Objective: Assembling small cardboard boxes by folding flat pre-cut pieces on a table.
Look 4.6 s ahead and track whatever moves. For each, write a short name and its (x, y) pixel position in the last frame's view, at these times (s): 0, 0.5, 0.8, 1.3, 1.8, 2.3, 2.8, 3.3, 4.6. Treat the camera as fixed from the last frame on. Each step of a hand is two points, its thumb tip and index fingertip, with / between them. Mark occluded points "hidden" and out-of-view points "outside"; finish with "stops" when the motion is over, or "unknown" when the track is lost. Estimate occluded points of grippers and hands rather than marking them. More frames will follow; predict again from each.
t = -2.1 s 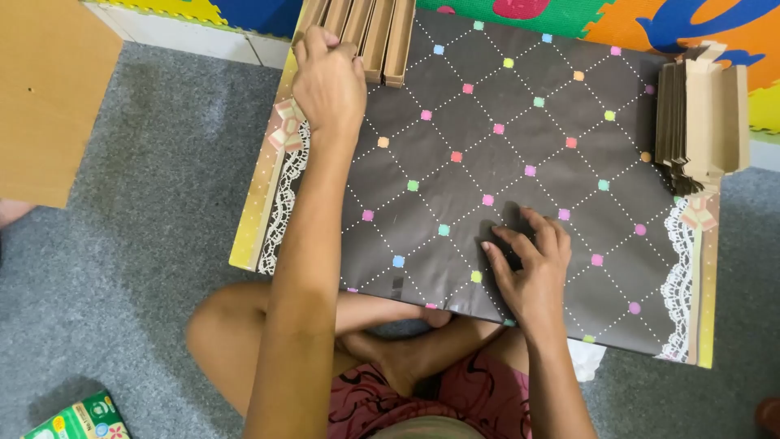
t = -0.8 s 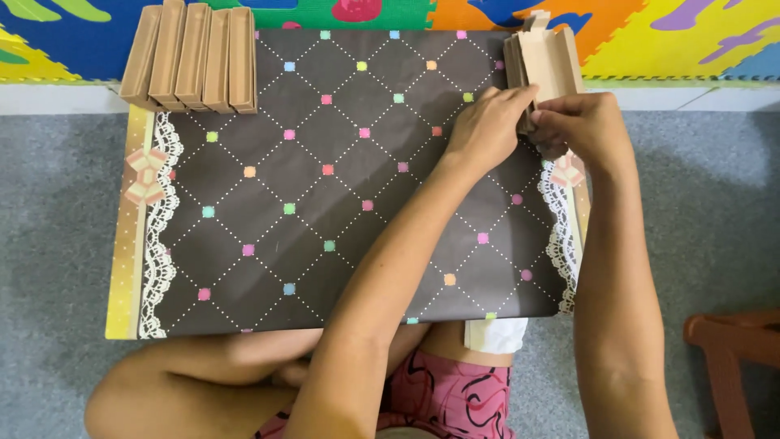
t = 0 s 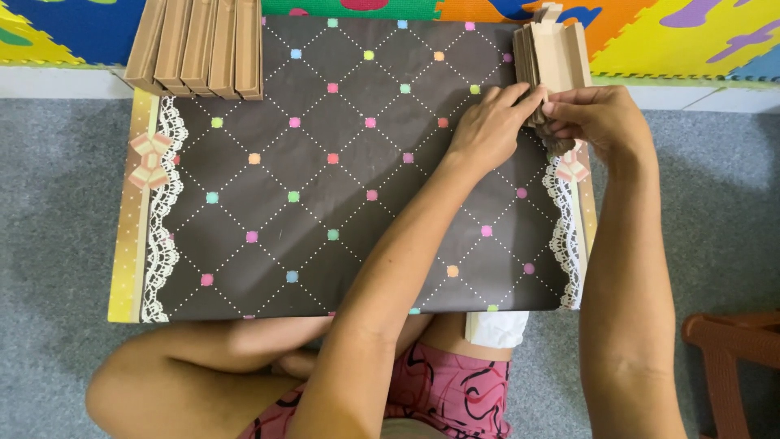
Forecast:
brown pre-cut cardboard box blank: (559, 63) (563, 63) (563, 64) (564, 63) (567, 65) (646, 40) (401, 217) (336, 261) (351, 265)
left hand: (504, 123)/(539, 88) (497, 127)/(540, 87) (498, 126)/(538, 88) (501, 126)/(537, 87) (517, 119)/(534, 89) (523, 104)/(533, 86) (289, 246)/(293, 223) (323, 281)/(322, 268) (380, 310)/(379, 282)
right hand: (551, 108)/(549, 103) (551, 106)/(550, 103) (554, 105)/(552, 105) (556, 105)/(553, 104) (567, 110)/(559, 115) (636, 89)/(640, 78) (459, 259)/(452, 250) (395, 271)/(395, 266) (389, 297)/(376, 270)

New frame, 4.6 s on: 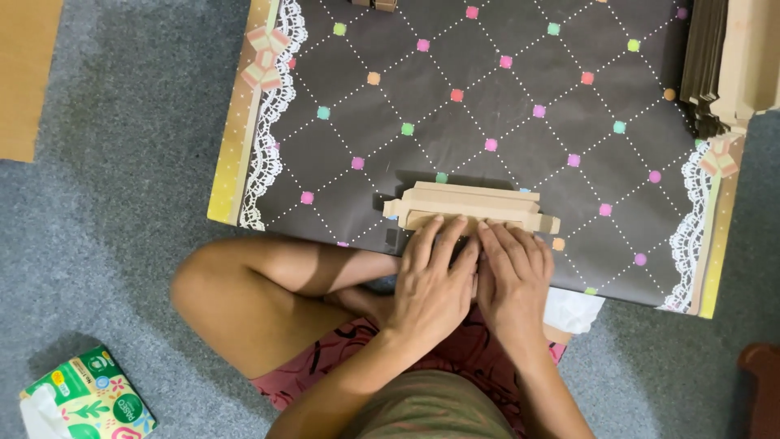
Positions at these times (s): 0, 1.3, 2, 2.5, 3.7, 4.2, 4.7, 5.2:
brown pre-cut cardboard box blank: (472, 210) (475, 211) (479, 210) (471, 207) (487, 210) stops
left hand: (472, 261)/(479, 233) (471, 217)/(475, 209) (477, 239)/(481, 198) (473, 235)/(479, 196) (473, 247)/(448, 193) (470, 237)/(473, 191) (472, 238)/(466, 190) (475, 234)/(465, 186)
right hand: (482, 250)/(477, 220) (492, 226)/(490, 214) (484, 243)/(493, 201) (488, 240)/(497, 198) (500, 237)/(513, 196) (508, 233)/(527, 193) stops

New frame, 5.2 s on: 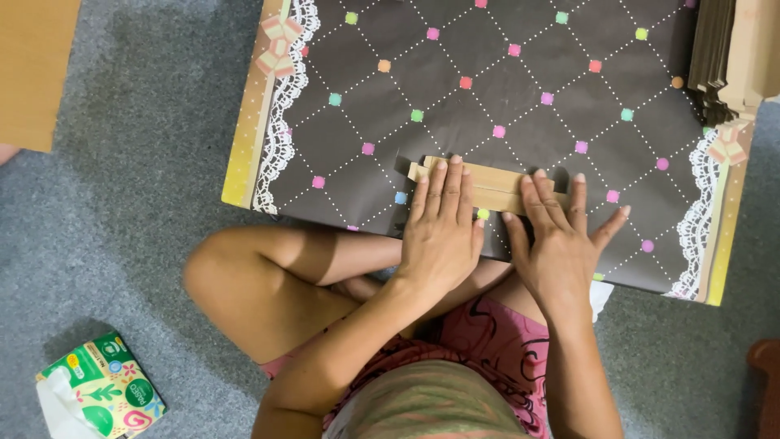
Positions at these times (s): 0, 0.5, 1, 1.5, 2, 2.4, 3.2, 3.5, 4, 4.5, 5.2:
brown pre-cut cardboard box blank: (489, 188) (485, 186) (492, 185) (493, 182) (497, 181) (496, 178) (493, 184) (497, 183) stops
left hand: (479, 217)/(469, 169) (476, 226)/(465, 174) (496, 227)/(491, 178) (481, 222)/(474, 172) (484, 219)/(472, 166) (489, 217)/(491, 167) (466, 197)/(479, 171) (463, 200)/(475, 194) (474, 190)/(483, 185) (484, 206)/(489, 189) (479, 210)/(489, 188)
right hand: (509, 216)/(526, 177) (506, 216)/(514, 177) (515, 217)/(519, 178) (503, 217)/(508, 173) (515, 211)/(517, 171) (508, 208)/(515, 170) (507, 215)/(520, 186) (513, 212)/(515, 204) (532, 197)/(522, 195) (521, 219)/(506, 195) (510, 224)/(497, 194)

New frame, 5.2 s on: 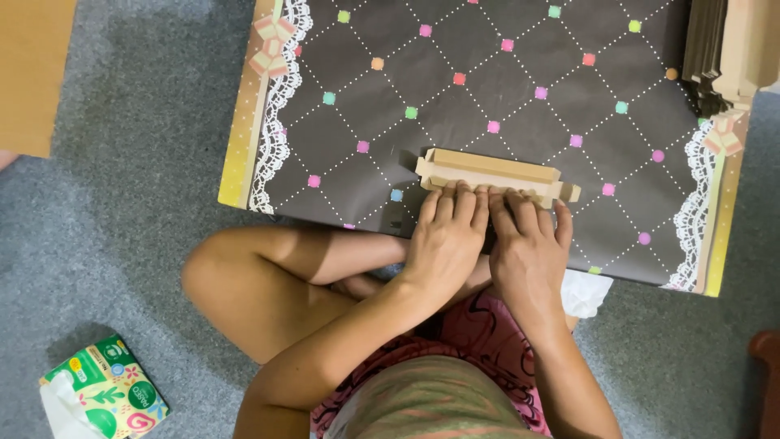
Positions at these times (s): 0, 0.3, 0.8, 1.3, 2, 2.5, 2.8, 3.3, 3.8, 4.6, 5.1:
left hand: (473, 207)/(482, 185) (465, 211)/(480, 188) (470, 211)/(480, 169) (474, 212)/(481, 163) (473, 209)/(480, 166) (476, 206)/(484, 163) (474, 205)/(488, 163) (477, 205)/(486, 164) (467, 200)/(467, 158) (460, 179)/(471, 154) (468, 177)/(475, 179)
right hand: (504, 220)/(490, 191) (508, 221)/(489, 191) (500, 202)/(500, 179) (508, 200)/(501, 173) (507, 194)/(492, 166) (499, 204)/(492, 166) (509, 207)/(494, 169) (518, 217)/(501, 172) (528, 220)/(506, 172) (505, 196)/(508, 172) (501, 185)/(501, 179)

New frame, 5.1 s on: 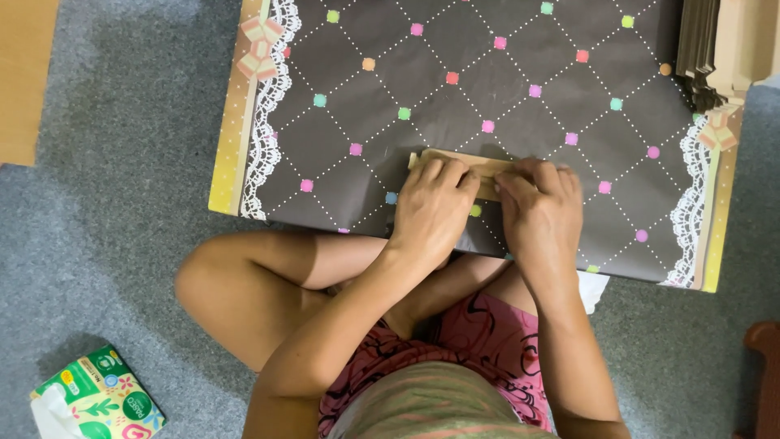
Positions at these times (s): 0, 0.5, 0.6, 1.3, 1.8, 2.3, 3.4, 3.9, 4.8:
left hand: (463, 177)/(470, 179) (473, 178)/(482, 161) (473, 198)/(480, 163) (477, 205)/(483, 159) (477, 212)/(479, 162) (479, 216)/(486, 164) (490, 210)/(497, 167) (518, 216)/(509, 167) (523, 217)/(524, 174)
right hand: (497, 184)/(496, 179) (502, 183)/(492, 170) (492, 189)/(492, 164) (487, 206)/(510, 163) (488, 206)/(498, 162) (491, 202)/(500, 159) (525, 198)/(540, 157) (547, 207)/(569, 176) (535, 199)/(563, 151)

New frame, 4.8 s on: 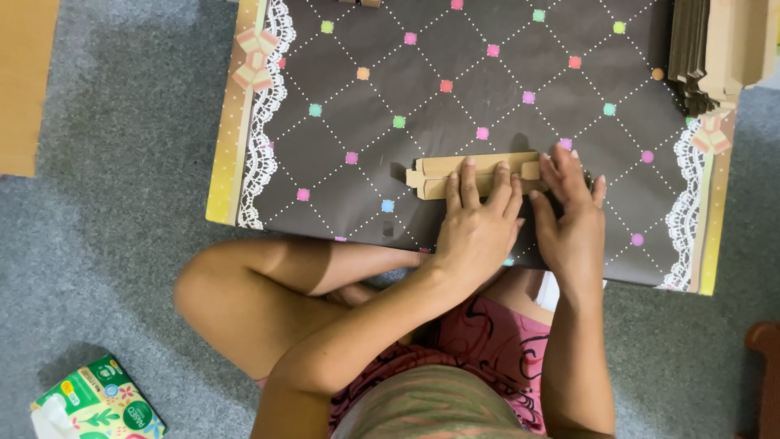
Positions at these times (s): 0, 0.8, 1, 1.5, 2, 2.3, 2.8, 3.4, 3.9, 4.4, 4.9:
left hand: (519, 216)/(519, 174) (500, 216)/(510, 174) (491, 213)/(501, 182) (455, 187)/(450, 188) (458, 178)/(450, 180) (446, 181)/(451, 173) (458, 174)/(456, 179) (455, 171)/(465, 172) (462, 172)/(462, 188) (463, 173)/(460, 193) (460, 174)/(456, 192)
right hand: (530, 199)/(558, 150) (544, 188)/(546, 167) (516, 198)/(497, 171) (509, 191)/(507, 190) (513, 185)/(508, 179) (518, 165)/(512, 155) (496, 171)/(493, 162) (491, 182)/(488, 170) (509, 190)/(507, 185) (516, 191)/(513, 186) (499, 190)/(502, 181)

